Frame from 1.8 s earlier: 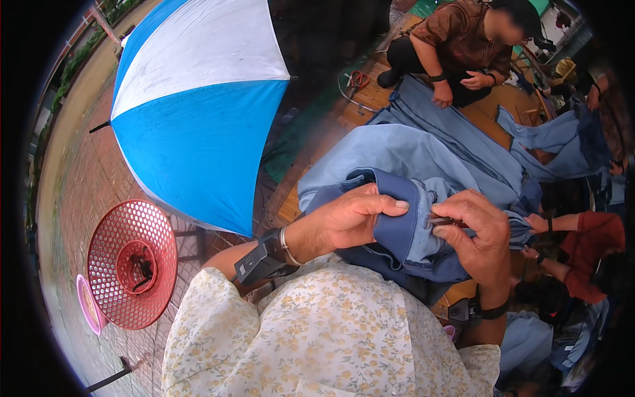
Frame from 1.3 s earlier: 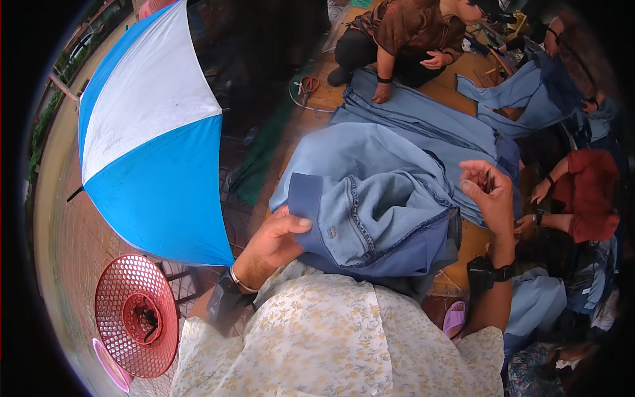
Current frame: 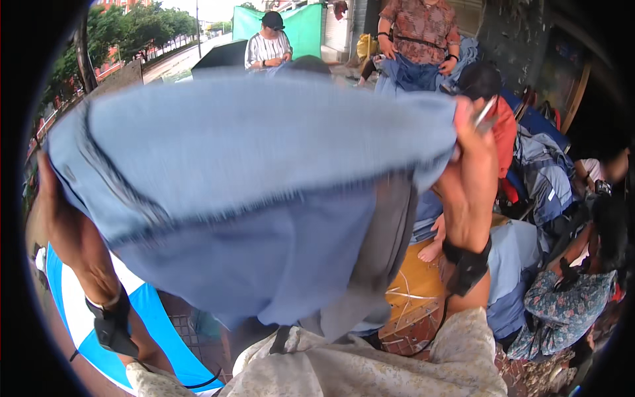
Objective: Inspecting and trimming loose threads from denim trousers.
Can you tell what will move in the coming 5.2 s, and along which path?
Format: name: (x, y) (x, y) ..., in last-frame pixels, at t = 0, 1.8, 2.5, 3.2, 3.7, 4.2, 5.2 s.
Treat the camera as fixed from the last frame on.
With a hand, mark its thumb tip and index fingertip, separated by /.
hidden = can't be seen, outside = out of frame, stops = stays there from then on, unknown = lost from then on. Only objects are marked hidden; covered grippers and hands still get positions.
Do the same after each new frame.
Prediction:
light blue denim trousers: (268, 184) (380, 255) (300, 241) (309, 257) (305, 261) (292, 261) (289, 256)
red thread snips: (484, 115) hidden (421, 220) (433, 244) (427, 254) (339, 291) (339, 294)
left hand: (50, 170)/(58, 139) (108, 137)/(129, 122) (245, 249)/(255, 249) (263, 286)/(272, 284) (280, 303)/(286, 301) (299, 320)/(301, 312) (266, 256)/(268, 245)
right hand: (457, 108)/(452, 108) (120, 15)/(114, 37) (407, 208)/(410, 219) (420, 236)/(420, 243) (412, 249)/(415, 247) (333, 301)/(328, 288) (332, 304)/(327, 293)

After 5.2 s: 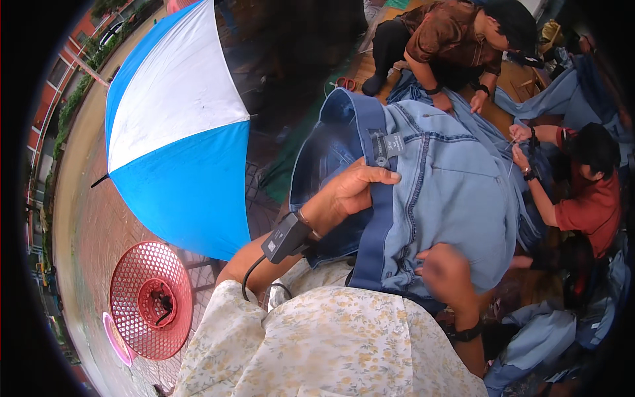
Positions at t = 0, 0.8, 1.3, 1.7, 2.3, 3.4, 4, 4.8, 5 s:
red thread snips: (435, 268) (475, 212) (447, 182) (446, 184) (447, 186) (452, 222) (474, 283) (444, 174) (442, 181)
left hand: (396, 175)/(404, 161) (417, 176)/(419, 173) (413, 179)/(418, 181) (413, 182)/(419, 182) (414, 185)/(417, 184) (412, 185)/(417, 182) (391, 164)/(398, 151) (409, 159)/(417, 160) (409, 164)/(417, 164)
right hand: (419, 272)/(423, 258) (462, 219)/(468, 200) (449, 190)/(451, 171) (445, 192)/(445, 175) (442, 195)/(443, 179) (429, 235)/(429, 213) (459, 286)/(466, 276) (425, 165)/(433, 156) (425, 166)/(433, 166)

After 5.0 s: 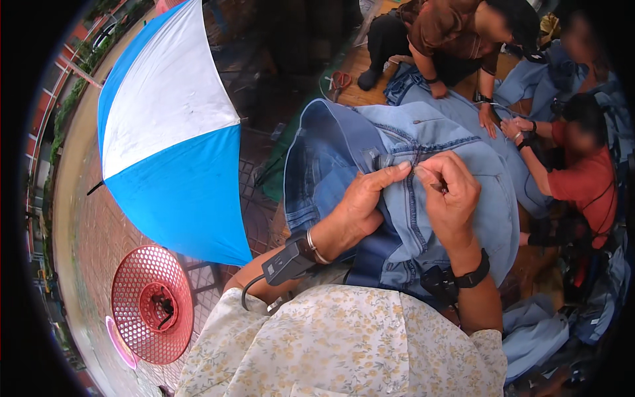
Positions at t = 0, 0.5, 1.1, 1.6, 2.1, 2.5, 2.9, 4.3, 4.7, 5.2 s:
light blue denim trousers: (407, 194) (408, 199) (407, 202) (406, 204) (415, 196) (442, 204) (442, 202) (417, 231) (420, 222) (421, 224)
red thread snips: (439, 184) (457, 209) (430, 193) (434, 198) (399, 243) (392, 242) (464, 234) (477, 227) (489, 241) (469, 222)
right hand: (421, 168)/(429, 168) (433, 218)/(439, 199) (432, 202)/(433, 175) (432, 204)/(433, 185) (400, 250)/(397, 233) (393, 250)/(389, 235) (459, 240)/(467, 217) (456, 216)/(462, 215) (475, 242)/(485, 217) (462, 230)/(469, 212)

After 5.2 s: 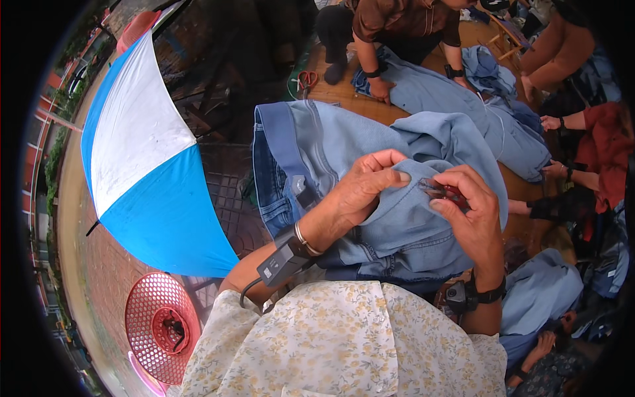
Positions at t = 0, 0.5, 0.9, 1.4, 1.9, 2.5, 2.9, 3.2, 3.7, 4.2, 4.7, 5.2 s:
red thread snips: (443, 193) (444, 193) (454, 192) (465, 261) (445, 212) (480, 191) (438, 212) (467, 190) (444, 195) (440, 193) (455, 200) (492, 228)
right hand: (438, 202)/(442, 182) (434, 201)/(437, 183) (435, 194)/(440, 180) (426, 279)/(436, 266) (439, 202)/(436, 189) (452, 189)/(457, 191) (436, 196)/(437, 189) (448, 186)/(454, 175) (436, 206)/(442, 187) (432, 199)/(434, 186) (434, 199)/(440, 181) (466, 219)/(465, 213)

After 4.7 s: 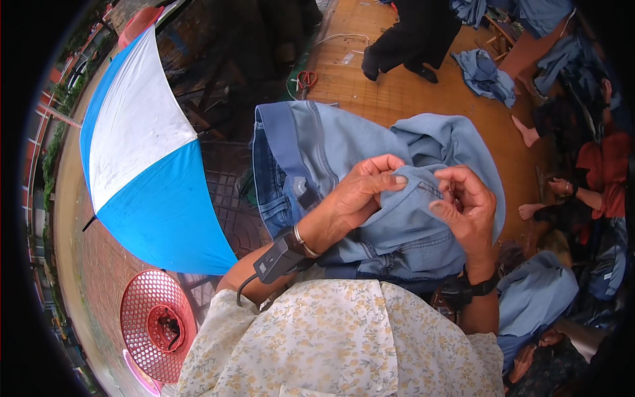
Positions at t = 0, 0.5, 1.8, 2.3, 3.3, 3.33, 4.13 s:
light blue denim trousers: (392, 203) (395, 203) (379, 184) (373, 186) (380, 194) (379, 195) (363, 195)
red thread snips: (453, 198) (489, 227) (532, 222) (502, 177) (488, 228) (487, 227) (411, 230)
left hand: (404, 180)/(407, 171) (401, 186)/(405, 175) (289, 169)/(295, 166) (310, 177)/(320, 171) (332, 214)/(343, 200) (332, 216)/(345, 203) (351, 218)/(357, 206)
right hand: (433, 198)/(439, 181) (464, 217)/(463, 212) (509, 205)/(522, 185) (475, 172)/(485, 168) (467, 224)/(474, 222) (467, 224)/(475, 222) (392, 218)/(386, 208)

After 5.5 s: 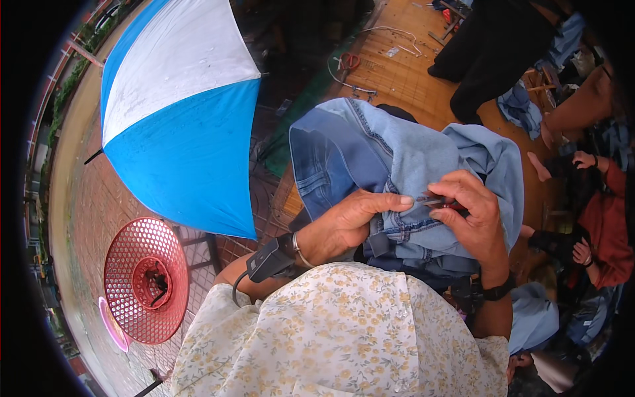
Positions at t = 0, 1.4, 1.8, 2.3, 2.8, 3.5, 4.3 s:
red thread snips: (440, 201) (463, 212) (445, 215) (444, 217) (440, 217) (432, 218) (412, 237)
left hand: (408, 200)/(411, 200) (403, 201)/(409, 202) (408, 203)/(412, 209) (408, 206)/(412, 208) (408, 207)/(413, 206) (399, 207)/(401, 201) (314, 125)/(307, 95)
right hand: (436, 214)/(437, 190) (443, 221)/(454, 201) (434, 223)/(445, 203) (439, 217)/(445, 206) (435, 225)/(442, 207) (429, 224)/(435, 206) (418, 244)/(419, 229)

